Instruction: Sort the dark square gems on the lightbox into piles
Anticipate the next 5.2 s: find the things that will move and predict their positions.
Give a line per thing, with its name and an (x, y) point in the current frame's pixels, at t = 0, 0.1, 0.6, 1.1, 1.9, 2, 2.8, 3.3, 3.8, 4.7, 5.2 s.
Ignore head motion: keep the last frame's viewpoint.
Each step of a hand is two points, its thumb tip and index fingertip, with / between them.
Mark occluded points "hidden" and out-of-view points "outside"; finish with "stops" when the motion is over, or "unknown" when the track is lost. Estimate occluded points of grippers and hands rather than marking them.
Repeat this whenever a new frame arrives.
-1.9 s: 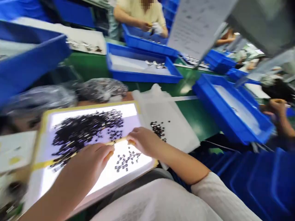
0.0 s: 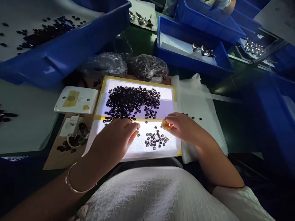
left hand: (132, 131)/(135, 132) (133, 130)/(135, 132) (134, 137)/(133, 139) (146, 136)/(147, 137) (145, 141)/(146, 137) (145, 141)/(145, 138) (157, 152)/(152, 137) (155, 151)/(149, 136) (155, 146)/(151, 133) (143, 152)/(133, 153) (150, 173)/(146, 180)
right hand: (168, 125)/(164, 128) (166, 125)/(163, 128) (159, 129)/(149, 130) (167, 132)/(158, 135) (169, 147)/(166, 146) (168, 145)/(166, 145) (166, 148)/(165, 146) (172, 144)/(174, 143) (171, 144)/(173, 143) (168, 143)/(166, 147) (165, 142)/(164, 148)

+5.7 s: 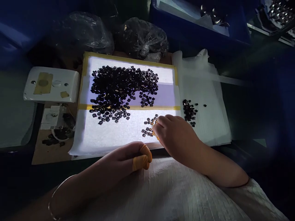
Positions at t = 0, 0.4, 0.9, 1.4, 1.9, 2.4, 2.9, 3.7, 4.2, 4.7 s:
handful of dark square gems: hidden hidden (137, 161) (136, 158) (136, 156) (137, 154) (134, 141) (127, 123) stops
left hand: (152, 157)/(148, 165) (143, 145)/(151, 148) (143, 146)/(155, 151) (141, 142)/(153, 148) (140, 138)/(151, 146) (140, 137)/(149, 141) (134, 124)/(144, 129) (121, 109)/(130, 111) (115, 110)/(129, 113) (118, 111)/(131, 112)
right hand: (165, 130)/(161, 137) (158, 135)/(158, 139) (156, 134)/(154, 138) (153, 135)/(152, 139) (149, 139)/(147, 143) (149, 134)/(146, 136) (169, 119)/(158, 119) (174, 122)/(171, 125) (172, 122)/(171, 125) (170, 129)/(168, 131)

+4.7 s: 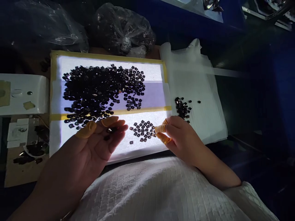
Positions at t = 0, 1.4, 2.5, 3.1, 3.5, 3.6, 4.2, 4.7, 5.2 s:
handful of dark square gems: (109, 134) (133, 159) (131, 163) (132, 159) (134, 157) (133, 157) (133, 158) stops
left hand: (98, 119)/(112, 120) (131, 145)/(145, 148) (131, 146)/(146, 151) (130, 146)/(146, 150) (130, 143)/(145, 145) (131, 142)/(145, 145) (131, 144)/(145, 146) (130, 141)/(144, 144) (129, 142)/(145, 146)
right hand: (160, 133)/(158, 135) (155, 122)/(154, 128) (152, 119)/(146, 125) (151, 124)/(150, 127) (145, 136)/(144, 138) (149, 130)/(147, 135) (151, 127)/(149, 132) (144, 131)/(147, 138) (145, 129)/(145, 135)

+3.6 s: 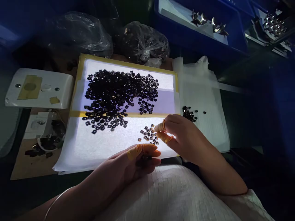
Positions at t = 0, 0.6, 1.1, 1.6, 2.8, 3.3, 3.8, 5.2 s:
handful of dark square gems: (144, 160) (143, 161) (143, 160) (143, 161) (143, 163) (142, 169) (110, 144) (136, 157)
left hand: (142, 145)/(155, 149) (142, 147)/(155, 150) (142, 143)/(154, 148) (142, 144)/(155, 151) (144, 147)/(155, 156) (148, 153)/(158, 160) (103, 131)/(115, 132) (134, 144)/(141, 144)
right hand: (160, 135)/(158, 139) (161, 132)/(158, 137) (157, 135)/(157, 142) (155, 133)/(154, 139) (153, 134)/(155, 139) (149, 135)/(150, 139) (153, 141)/(153, 145) (179, 127)/(166, 124)

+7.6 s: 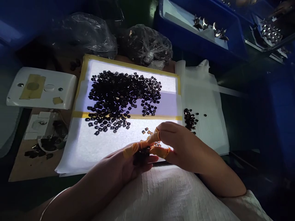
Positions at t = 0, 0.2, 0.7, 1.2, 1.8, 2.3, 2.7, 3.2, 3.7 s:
handful of dark square gems: (141, 157) (141, 158) (141, 157) (140, 158) (126, 148) (124, 143) (118, 141) stops
left hand: (138, 143)/(150, 145) (136, 145)/(148, 147) (137, 145)/(147, 146) (136, 145)/(147, 146) (121, 135)/(131, 134) (119, 134)/(126, 131) (105, 137)/(116, 126) (107, 135)/(117, 128) (106, 133)/(119, 126)
right hand: (153, 141)/(151, 142) (154, 134)/(154, 136) (154, 145)/(150, 144) (149, 132)/(146, 135) (160, 134)/(149, 137) (178, 135)/(170, 133) (176, 135)/(171, 135) (178, 134)/(177, 138) (178, 133)/(174, 135)

